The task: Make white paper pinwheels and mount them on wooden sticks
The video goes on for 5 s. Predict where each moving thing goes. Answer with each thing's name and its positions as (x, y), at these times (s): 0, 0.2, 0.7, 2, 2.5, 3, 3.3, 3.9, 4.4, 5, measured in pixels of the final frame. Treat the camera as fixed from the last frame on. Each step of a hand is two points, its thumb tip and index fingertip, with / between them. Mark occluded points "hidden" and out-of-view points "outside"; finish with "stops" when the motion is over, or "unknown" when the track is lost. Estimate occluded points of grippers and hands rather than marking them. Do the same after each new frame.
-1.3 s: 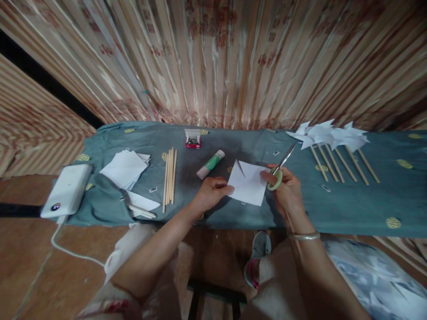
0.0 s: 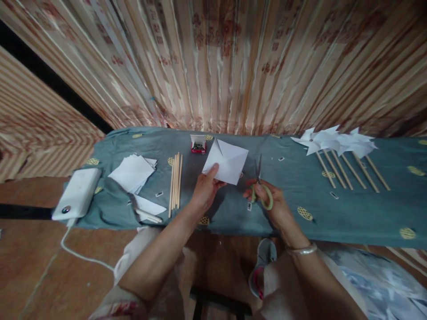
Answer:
green-handled scissors: (259, 184) (246, 196) (243, 200) stops
right hand: (252, 185)/(246, 186) (241, 202)/(236, 201) (236, 209)/(234, 206) stops

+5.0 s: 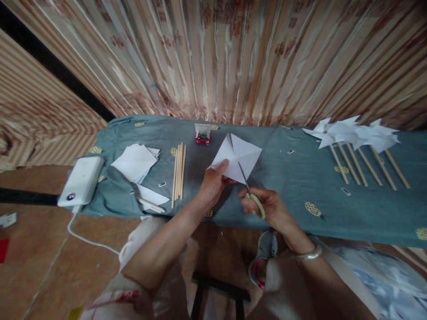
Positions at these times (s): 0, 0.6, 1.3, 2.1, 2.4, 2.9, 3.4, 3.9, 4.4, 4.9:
white paper square with diagonal slits: (236, 158) (236, 158) (226, 152) (246, 180) (247, 185) (247, 180) (239, 171) (231, 162) (230, 160) (234, 163)
green-handled scissors: (249, 191) (249, 192) (256, 200) (284, 173) (278, 177) (279, 176) (280, 176) (242, 201) (242, 201) (245, 196)
left hand: (231, 159)/(231, 165) (231, 160)/(231, 165) (220, 155)/(221, 156) (238, 176)/(237, 176) (240, 179)/(239, 181) (243, 173)/(243, 176) (236, 165)/(234, 167) (227, 157)/(227, 163) (228, 157)/(226, 158) (234, 163)/(230, 162)
right hand: (240, 201)/(241, 199) (239, 201)/(242, 199) (251, 211)/(249, 210) (265, 179)/(268, 174) (260, 185)/(265, 177) (260, 181)/(265, 175) (267, 179)/(265, 177) (236, 210)/(233, 211) (237, 209)/(234, 214) (239, 204)/(235, 206)

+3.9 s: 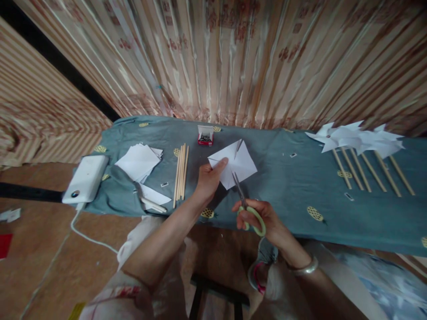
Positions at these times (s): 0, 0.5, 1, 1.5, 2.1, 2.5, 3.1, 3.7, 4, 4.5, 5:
white paper square with diagonal slits: (234, 164) (233, 162) (236, 165) (237, 165) (237, 165) (237, 164) (237, 165) (237, 165) (236, 165) (233, 165) (246, 183)
green-handled scissors: (244, 204) (244, 203) (247, 198) (247, 198) (247, 198) (247, 197) (247, 198) (246, 198) (245, 199) (281, 188) (278, 181)
left hand: (230, 159)/(229, 164) (231, 159)/(228, 160) (237, 165)/(232, 164) (237, 165)/(233, 165) (238, 166)/(233, 166) (238, 166)/(233, 165) (238, 167)/(234, 166) (238, 167)/(233, 165) (237, 166)/(232, 164) (233, 163)/(229, 162) (245, 174)/(246, 175)
right hand: (237, 212)/(235, 213) (238, 210)/(236, 216) (241, 206)/(237, 208) (241, 207)/(237, 207) (246, 204)/(237, 207) (245, 205)/(237, 207) (244, 205)/(237, 207) (242, 206)/(238, 207) (245, 206)/(236, 209) (276, 197)/(266, 193) (258, 192)/(264, 182)

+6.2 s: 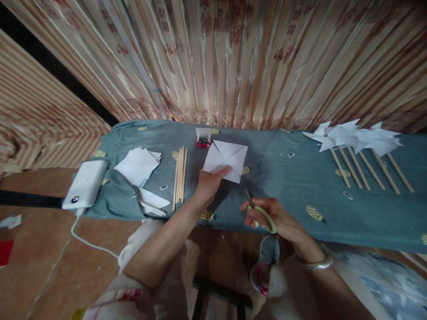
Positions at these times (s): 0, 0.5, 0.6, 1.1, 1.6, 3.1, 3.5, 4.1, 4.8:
white paper square with diagonal slits: (225, 161) (230, 163) (230, 164) (231, 164) (231, 164) (234, 166) (237, 168) stops
left hand: (234, 167)/(228, 158) (237, 170)/(232, 165) (237, 171)/(232, 165) (238, 171)/(232, 166) (237, 171)/(232, 166) (238, 176)/(234, 171) (240, 178)/(235, 173) stops

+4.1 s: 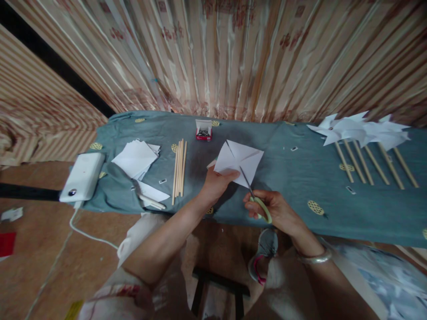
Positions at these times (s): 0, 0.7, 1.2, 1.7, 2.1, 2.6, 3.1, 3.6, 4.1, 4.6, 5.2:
white paper square with diagonal slits: (239, 163) (239, 162) (238, 162) (236, 161) (245, 171) (246, 179) (241, 179) stops
green-handled scissors: (253, 195) (253, 194) (253, 195) (254, 199) (289, 190) (283, 181) (282, 175) stops
green and white glue stick: hidden hidden hidden hidden (222, 157) (222, 157) (223, 156) (220, 154) (260, 175) (271, 172) (278, 168)
white glue stick cap: (211, 165) (211, 165) (211, 165) (211, 165) (211, 165) (211, 165) (211, 166) (209, 160) (235, 178) (213, 166) (214, 166)
left hand: (242, 173)/(236, 169) (241, 173)/(237, 169) (242, 173)/(237, 169) (240, 170)/(235, 166) (245, 182)/(242, 173) (242, 186)/(242, 165) (217, 166)/(217, 158) (215, 162)/(214, 159) (251, 182)/(249, 180) (218, 170)/(219, 163) (219, 168)/(226, 160)
right hand: (244, 204)/(247, 207) (243, 203)/(247, 207) (243, 203)/(247, 207) (244, 213)/(249, 210) (279, 197)/(286, 187) (281, 188)/(290, 177) (278, 182)/(288, 176) (283, 181)/(285, 176) (261, 180)/(256, 173) (278, 167)/(269, 171) (269, 166)/(270, 171)

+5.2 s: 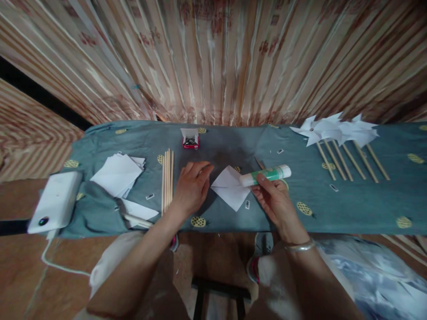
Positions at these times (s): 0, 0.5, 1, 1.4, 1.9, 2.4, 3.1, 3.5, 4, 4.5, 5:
green and white glue stick: (266, 176) (264, 168) (251, 171) (248, 173) (243, 173) (241, 174) (240, 178) (242, 180) (245, 182) (248, 181) (249, 179)
left hand: (209, 179)/(216, 169) (237, 216)/(237, 193) (238, 217)/(236, 194) (238, 217)/(238, 193) (238, 216)/(239, 196) stops
right hand: (258, 175)/(260, 179) (250, 175)/(253, 176) (235, 182)/(244, 184) (232, 184)/(243, 184) (230, 185)/(239, 183) (227, 185)/(238, 183) (227, 188)/(237, 187) (230, 190)/(240, 190) (233, 192)/(238, 188) (235, 192)/(240, 187) (236, 189)/(242, 187)

